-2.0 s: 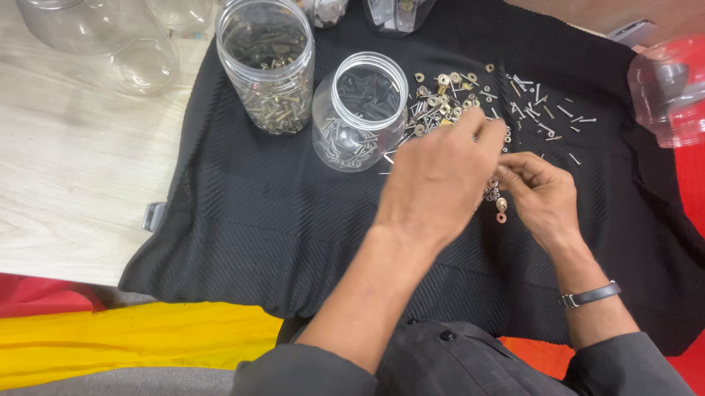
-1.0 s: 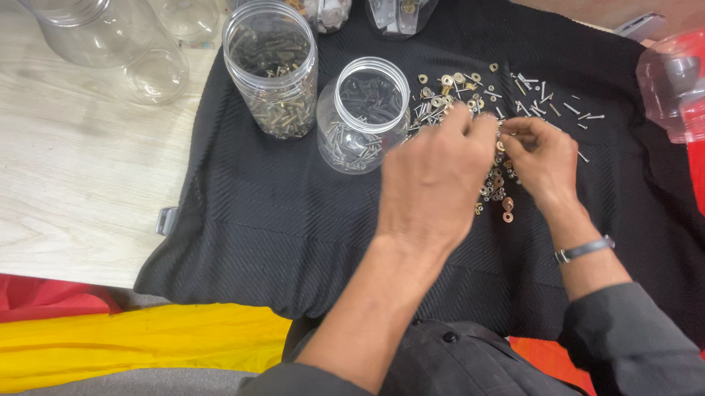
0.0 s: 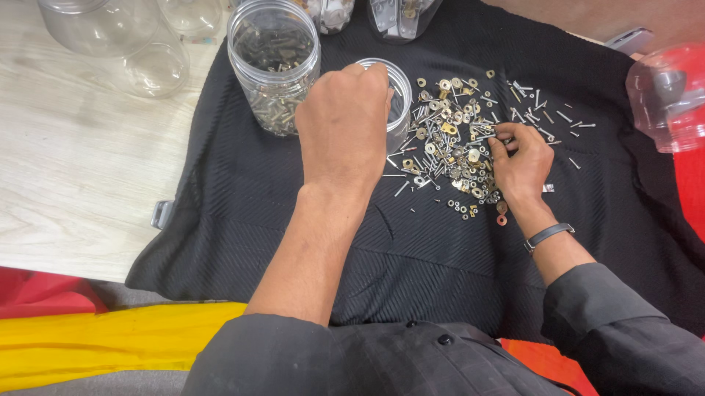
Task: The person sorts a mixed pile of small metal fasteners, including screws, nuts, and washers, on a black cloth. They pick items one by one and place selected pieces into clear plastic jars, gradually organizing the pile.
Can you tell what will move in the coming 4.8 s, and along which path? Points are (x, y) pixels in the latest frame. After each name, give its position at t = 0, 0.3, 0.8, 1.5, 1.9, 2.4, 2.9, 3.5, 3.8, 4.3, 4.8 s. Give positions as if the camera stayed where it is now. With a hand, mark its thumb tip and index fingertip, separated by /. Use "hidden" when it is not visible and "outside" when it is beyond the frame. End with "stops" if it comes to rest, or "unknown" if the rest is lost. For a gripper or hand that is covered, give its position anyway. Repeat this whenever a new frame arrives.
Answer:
long metal screw: (486, 137) (488, 141) (531, 147) hidden hidden hidden hidden hidden hidden hidden hidden
left hand: (387, 89)/(376, 96) (386, 94)/(379, 96) (495, 151)/(473, 143) (436, 218)/(444, 212) (400, 113)/(404, 98) (385, 92)/(375, 96) (388, 86)/(380, 86) (459, 202)/(463, 182) (463, 204)/(467, 194) (394, 106)/(389, 100) (394, 100)/(379, 80)
right hand: (492, 140)/(498, 128) (496, 144)/(500, 132) (526, 162)/(516, 155) (464, 203)/(458, 193) (495, 165)/(496, 161) (503, 162)/(510, 156) (499, 161)/(504, 159) (477, 197)/(469, 188) (487, 195)/(478, 186) (542, 172)/(548, 165) (549, 171)/(549, 168)

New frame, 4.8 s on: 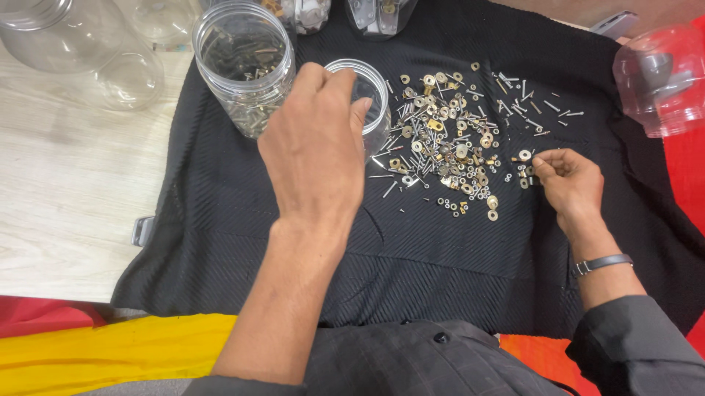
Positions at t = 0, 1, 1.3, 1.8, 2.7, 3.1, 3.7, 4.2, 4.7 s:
left hand: (367, 100)/(350, 80) (455, 208)/(461, 202) (453, 199)/(455, 191) (379, 84)/(372, 83) (461, 211)/(463, 202) (475, 202)/(468, 194) (363, 86)/(347, 92) (409, 94)/(392, 102) (441, 214)/(443, 193)
right hand: (535, 161)/(535, 158) (471, 201)/(462, 168) (482, 191)/(470, 173) (528, 154)/(533, 145) (479, 192)/(464, 195) (489, 185)/(472, 191) (559, 155)/(566, 153) (570, 154)/(571, 152) (453, 197)/(446, 188)

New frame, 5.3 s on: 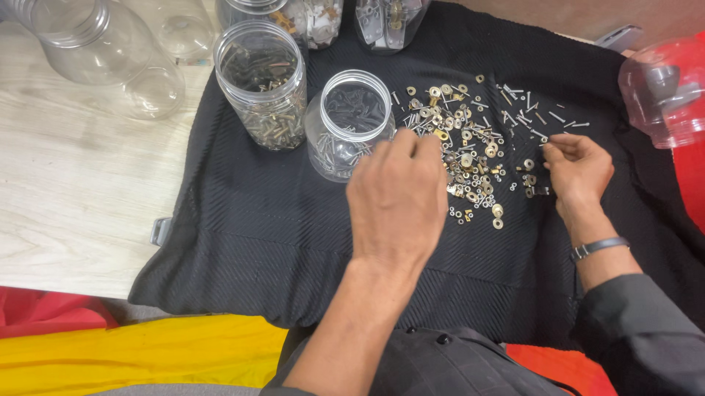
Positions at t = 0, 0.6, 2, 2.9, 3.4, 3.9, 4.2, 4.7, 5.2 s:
left hand: (435, 162)/(430, 159) (373, 104)/(346, 107) (443, 212)/(445, 196) (375, 102)/(357, 85) (451, 203)/(462, 182) (445, 197)/(452, 179) (403, 138)/(406, 113) (362, 108)/(353, 116) (371, 109)/(361, 92)
right hand: (547, 145)/(550, 138) (537, 147)/(545, 149) (501, 171)/(493, 165) (549, 143)/(554, 139) (478, 186)/(465, 181) (487, 173)/(477, 167) (531, 139)/(539, 130) (534, 138)/(536, 136) (535, 140)/(537, 139)

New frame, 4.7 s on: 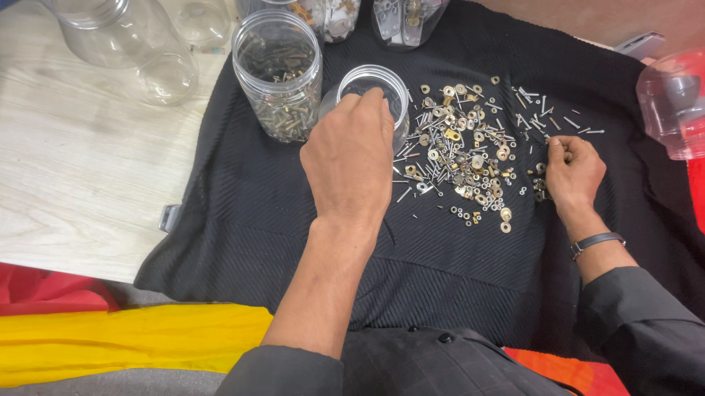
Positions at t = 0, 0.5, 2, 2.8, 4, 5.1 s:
left hand: (388, 103)/(377, 110) (398, 104)/(388, 86) (445, 128)/(430, 123) (450, 130)/(457, 104) (432, 127)/(430, 119) (482, 212)/(483, 195)
right hand: (552, 143)/(554, 141) (553, 145)/(555, 143) (553, 143)/(554, 135) (553, 149)/(554, 145) (545, 132)/(548, 126) (492, 210)/(484, 205)

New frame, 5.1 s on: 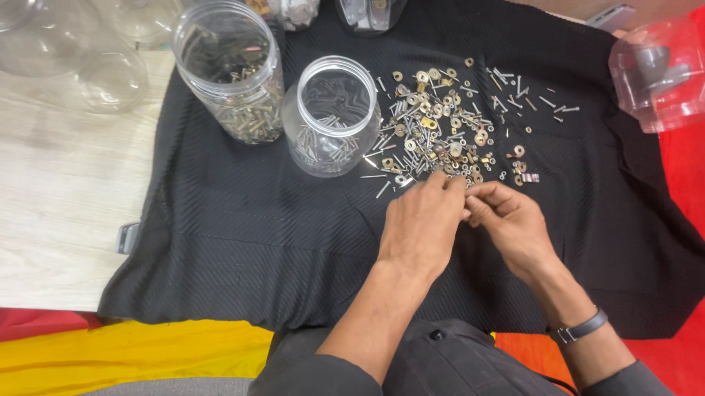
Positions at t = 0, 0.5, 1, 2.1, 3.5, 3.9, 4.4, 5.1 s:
left hand: (458, 206)/(457, 187) (458, 208)/(463, 196) (362, 95)/(356, 87) (448, 185)/(456, 165) (352, 85)/(333, 72) (452, 163)/(448, 151) (491, 215)/(478, 218) (474, 183)/(477, 172)
right hand: (469, 199)/(461, 195) (489, 181)/(479, 177) (507, 117)/(508, 108) (478, 178)/(474, 172) (503, 131)/(504, 131) (507, 131)/(511, 129) (506, 128)/(508, 132) (478, 177)/(475, 159)

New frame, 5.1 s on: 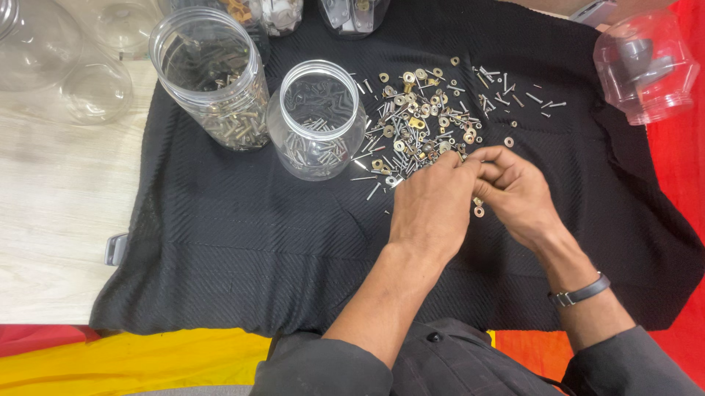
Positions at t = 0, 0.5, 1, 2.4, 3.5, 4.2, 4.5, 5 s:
left hand: (466, 187)/(469, 176) (452, 171)/(443, 166) (392, 108)/(390, 104) (449, 175)/(450, 165) (434, 155)/(427, 146) (332, 93)/(326, 86) (348, 105)/(335, 94) (435, 206)/(434, 187)
right hand: (469, 180)/(467, 162) (466, 168)/(463, 159) (488, 125)/(492, 124) (475, 140)/(468, 138) (483, 105)/(492, 105) (485, 108)/(493, 108) (495, 109)/(497, 103) (458, 181)/(455, 173)

